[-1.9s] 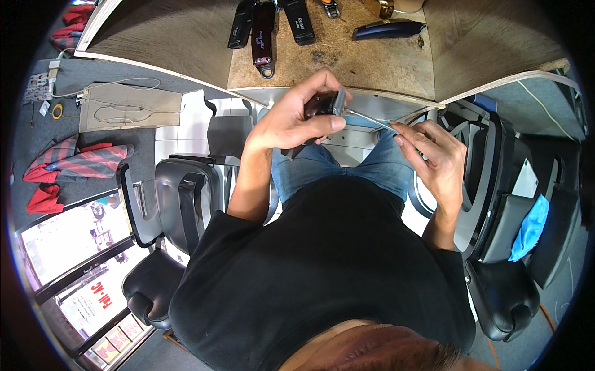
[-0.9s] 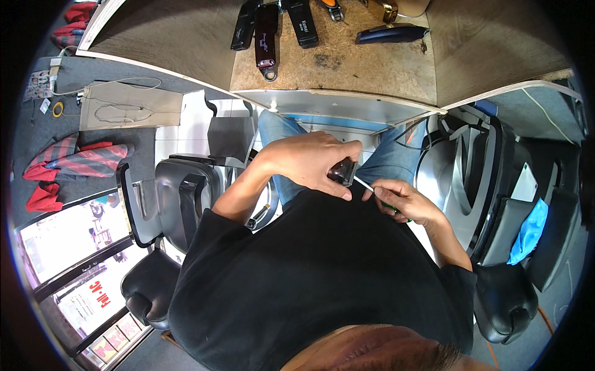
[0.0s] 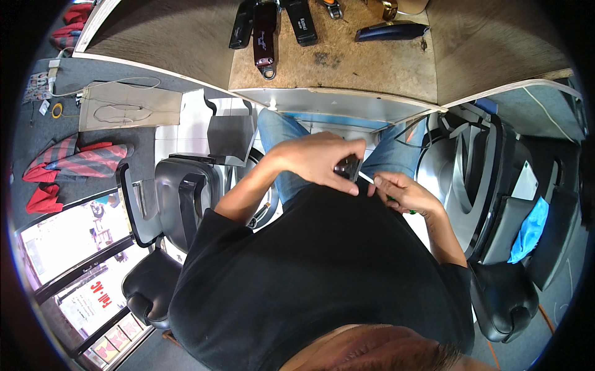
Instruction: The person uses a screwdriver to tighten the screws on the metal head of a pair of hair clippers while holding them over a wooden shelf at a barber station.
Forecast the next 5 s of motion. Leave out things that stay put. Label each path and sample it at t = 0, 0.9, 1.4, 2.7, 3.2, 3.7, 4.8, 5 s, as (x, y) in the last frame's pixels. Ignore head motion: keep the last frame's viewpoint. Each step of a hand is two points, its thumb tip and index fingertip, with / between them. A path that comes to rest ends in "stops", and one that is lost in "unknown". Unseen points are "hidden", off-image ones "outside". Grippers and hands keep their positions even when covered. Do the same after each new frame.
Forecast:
maroon hair clippers: (346, 167) (321, 144) (332, 133) (346, 149) (348, 153) (305, 123) (313, 126) (313, 126)
green-handled screwdriver: (383, 193) (376, 161) (383, 157) (379, 174) (376, 175) (371, 167) (390, 141) (391, 141)
left hand: (351, 192)/(354, 161) (325, 135)/(350, 124) (356, 156)/(346, 128) (363, 175)/(351, 139) (364, 180)/(353, 143) (256, 96)/(322, 81) (314, 131)/(338, 99) (318, 131)/(339, 99)
right hand: (375, 183)/(373, 198) (376, 168)/(368, 151) (392, 163)/(377, 149) (373, 174)/(370, 170) (372, 173)/(364, 183) (382, 162)/(370, 157) (396, 161)/(396, 141) (397, 160)/(396, 141)

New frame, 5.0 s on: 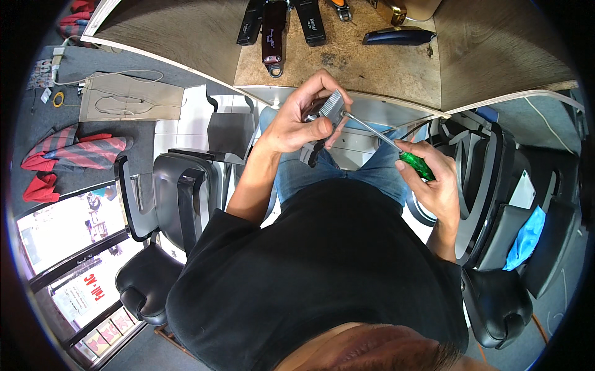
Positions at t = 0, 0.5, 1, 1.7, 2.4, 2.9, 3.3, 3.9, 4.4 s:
maroon hair clippers: (320, 126) (322, 121) (325, 142) (333, 146) (336, 148) (341, 156) (324, 136) (314, 132) (313, 134)
green-handled screwdriver: (394, 146) (397, 143) (383, 166) (376, 166) (375, 167) (377, 180) (379, 166) (380, 154) (380, 150)
left hand: (326, 131)/(346, 101) (348, 146)/(348, 116) (344, 175)/(339, 142) (348, 177)/(342, 146) (354, 177)/(339, 148) (356, 185)/(343, 152) (354, 148)/(350, 133) (306, 105)/(343, 102) (331, 120)/(347, 108)
right hand: (399, 165)/(399, 145) (413, 162)/(408, 144) (392, 180)/(388, 164) (380, 177)/(376, 164) (377, 173)/(378, 166) (372, 181)/(372, 187) (374, 175)/(377, 165) (384, 172)/(377, 145) (389, 169)/(380, 142)

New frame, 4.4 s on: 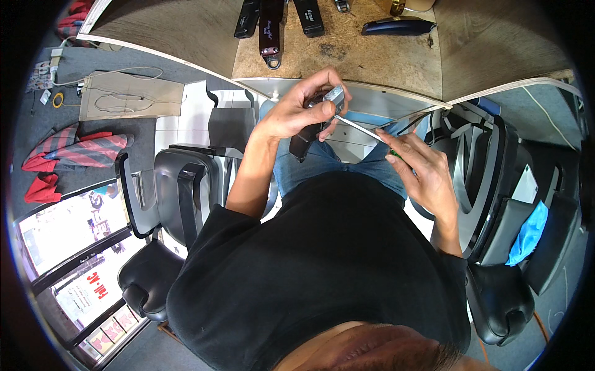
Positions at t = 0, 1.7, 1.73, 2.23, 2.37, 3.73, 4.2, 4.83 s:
maroon hair clippers: (311, 124) (334, 133) (334, 132) (312, 144) (307, 147) hidden (309, 131) (295, 156)
green-handled screwdriver: (381, 141) (378, 175) (379, 174) (394, 164) (393, 162) (367, 131) (362, 135) (361, 144)
left hand: (330, 109)/(346, 99) (351, 158)/(345, 131) (352, 157)/(347, 130) (322, 113)/(340, 116) (308, 108)/(335, 121) unknown
right hand: (390, 161)/(381, 133) (375, 176)/(362, 178) (376, 176)/(363, 180) (382, 164)/(390, 182) (383, 159)/(391, 179) (355, 126)/(364, 142) (351, 132)/(356, 143) (352, 150)/(356, 150)

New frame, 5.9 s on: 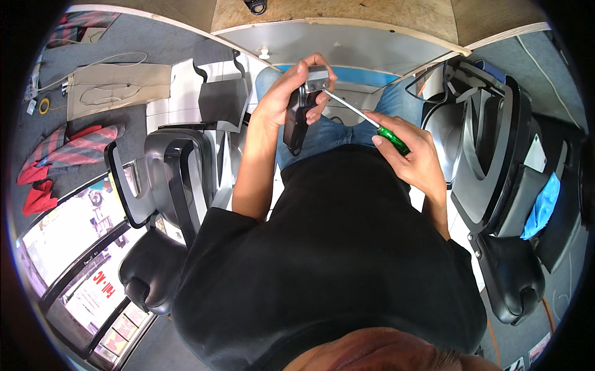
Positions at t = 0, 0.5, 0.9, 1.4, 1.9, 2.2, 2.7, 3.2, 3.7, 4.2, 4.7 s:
maroon hair clippers: (301, 109) (300, 104) (296, 104) (297, 118) (305, 118) (306, 125) (309, 117) (296, 112) (297, 116) (295, 120) (294, 125)
green-handled screwdriver: (372, 122) (371, 115) (371, 113) (366, 118) (371, 140) (362, 140) (363, 142) (359, 127) stops
left hand: (298, 60)/(331, 79) (296, 59)/(332, 79) (295, 63)/(328, 81) (315, 89)/(330, 100) (336, 118)/(330, 117) (339, 127)/(329, 126) (338, 123)/(330, 118) (288, 74)/(323, 92) (298, 85)/(328, 97) (332, 108)/(325, 115) (335, 106)/(327, 118)
right hand: (378, 142)/(368, 115) (378, 132)/(368, 107) (380, 130)/(368, 105) (385, 137)/(369, 117) (376, 150)/(364, 133) (373, 153)/(359, 136) (361, 144)/(349, 136) (365, 146)/(357, 122) (364, 148)/(353, 125) (383, 142)/(361, 125) (379, 144)/(356, 129)

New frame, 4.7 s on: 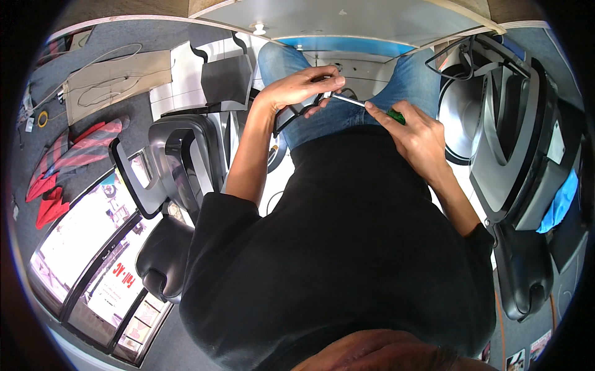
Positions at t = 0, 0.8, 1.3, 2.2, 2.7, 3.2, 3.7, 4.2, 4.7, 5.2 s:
maroon hair clippers: (299, 104) (301, 104) (329, 84) (380, 0) outside outside outside (364, 62) (372, 71) (375, 75)
green-handled screwdriver: (372, 108) (372, 117) (380, 103) (441, 19) outside outside outside (408, 38) (411, 41) (415, 46)
left hand: (344, 81)/(337, 94) (345, 91)/(336, 97) (330, 38)/(343, 42) outside outside outside outside outside outside outside
right hand: (395, 123)/(370, 107) (374, 132)/(363, 110) (355, 121)/(369, 108) (387, 40)/(417, 38) outside outside outside (373, 77)/(379, 23) (392, 105)/(360, 50) (411, 98)/(351, 59)

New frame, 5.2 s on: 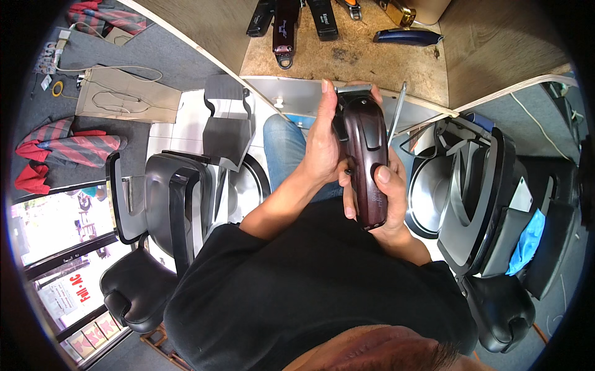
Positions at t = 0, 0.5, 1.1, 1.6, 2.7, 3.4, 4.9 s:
maroon hair clippers: (364, 153) (360, 158) (373, 158) (375, 158) (366, 154) (316, 168) (338, 188)
green-handled screwdriver: (391, 134) (394, 149) (401, 147) (403, 146) (395, 150) (377, 167) (370, 198)
left hand: (316, 83)/(378, 98) (310, 86)/(378, 101) (356, 134)/(377, 85) (348, 147)/(369, 85) (334, 130)/(366, 91) (323, 141)/(349, 145) (347, 205)/(346, 193)
right hand: (386, 166)/(350, 141) (368, 178)/(359, 142) (388, 167)/(369, 136) (391, 168)/(366, 135) (360, 171)/(372, 129) (381, 175)/(373, 159) (369, 202)/(365, 195)

